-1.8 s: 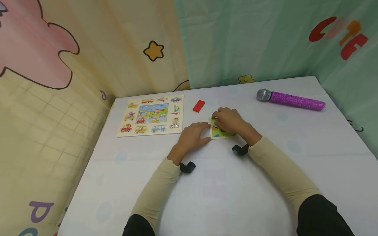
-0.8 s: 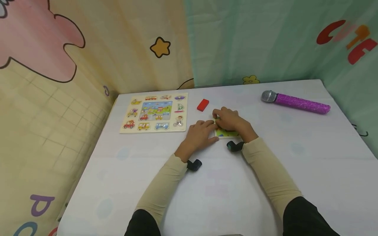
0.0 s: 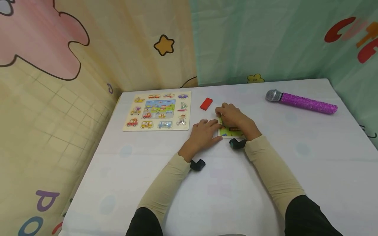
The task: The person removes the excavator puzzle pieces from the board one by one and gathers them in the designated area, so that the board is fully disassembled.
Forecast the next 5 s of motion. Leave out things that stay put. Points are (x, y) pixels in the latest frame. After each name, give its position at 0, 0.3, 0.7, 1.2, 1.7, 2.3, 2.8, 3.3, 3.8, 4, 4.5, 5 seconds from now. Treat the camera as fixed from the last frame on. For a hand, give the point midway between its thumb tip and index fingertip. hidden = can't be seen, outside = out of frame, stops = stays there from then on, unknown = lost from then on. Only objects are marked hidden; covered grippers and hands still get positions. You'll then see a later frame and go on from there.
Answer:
green jigsaw corner piece with excavator arm: hidden hidden hidden hidden hidden (221, 120) (222, 120) (224, 120) (256, 117) (259, 118) stops
right hand: (219, 116) (219, 115) (220, 116) (219, 119) (219, 119) (219, 118) (221, 119) (224, 120) (255, 117) (259, 119) (259, 118) (242, 118)

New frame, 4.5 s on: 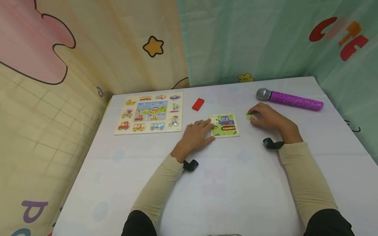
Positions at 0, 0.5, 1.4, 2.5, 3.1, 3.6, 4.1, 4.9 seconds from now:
jigsaw piece with purple excavator cab: (224, 119) (224, 119) (222, 118) (224, 118) (256, 114) (262, 116) stops
right hand: (250, 117) (233, 117) (217, 120) (224, 117) (259, 112) (267, 114) (267, 114) (237, 120)

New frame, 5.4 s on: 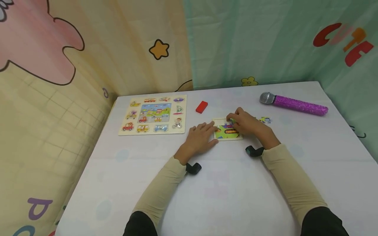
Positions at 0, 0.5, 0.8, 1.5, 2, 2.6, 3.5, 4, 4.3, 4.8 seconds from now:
green jigsaw corner piece with purple edge: (233, 121) (233, 122) (234, 121) (259, 112) (278, 119) stops
green jigsaw piece with orange bucket: (219, 129) (219, 129) (219, 129) (219, 129) (219, 129) (219, 129) (219, 128) (220, 127) (220, 127) (230, 122)
right hand: (230, 122) (230, 122) (229, 123) (254, 114) (276, 119) (271, 114) (218, 129) (218, 129) (220, 126) (234, 119)

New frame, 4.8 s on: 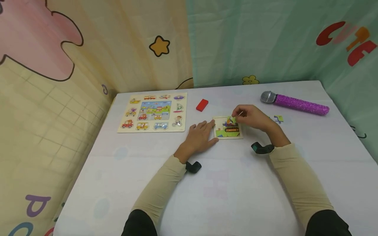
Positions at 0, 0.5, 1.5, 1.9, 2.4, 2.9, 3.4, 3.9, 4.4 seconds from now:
green jigsaw piece with orange bucket: (231, 121) (256, 127) stops
jigsaw piece with purple excavator body: (228, 128) (228, 128) (228, 128) (228, 128) (227, 126) (227, 125) (227, 125) (229, 125) (268, 125)
right hand: (234, 118) (258, 124) (257, 129) (252, 122) (224, 127) (224, 126) (223, 127) (227, 123) (267, 124)

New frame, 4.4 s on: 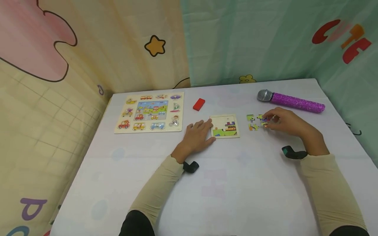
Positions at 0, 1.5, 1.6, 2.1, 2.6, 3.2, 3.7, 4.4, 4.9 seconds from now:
jigsaw piece with excavator rear and track: (232, 125) (232, 125) (232, 125) (231, 125) (231, 125) (231, 125) (240, 114) (282, 126) (279, 126)
right hand: (264, 123) (255, 123) (245, 125) (227, 127) (228, 126) (230, 124) (241, 112) (284, 123) (282, 124)

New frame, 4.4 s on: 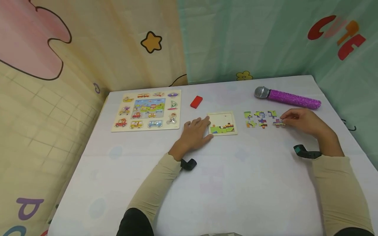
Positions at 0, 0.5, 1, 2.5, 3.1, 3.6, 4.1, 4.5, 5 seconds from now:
green jigsaw corner piece with blue patch: (214, 130) (214, 130) (214, 130) (215, 129) (214, 129) (249, 128) (253, 133) stops
right hand: (281, 120) (279, 121) (251, 123) (214, 129) (215, 124) (249, 124) (253, 131) (252, 131) (245, 128)

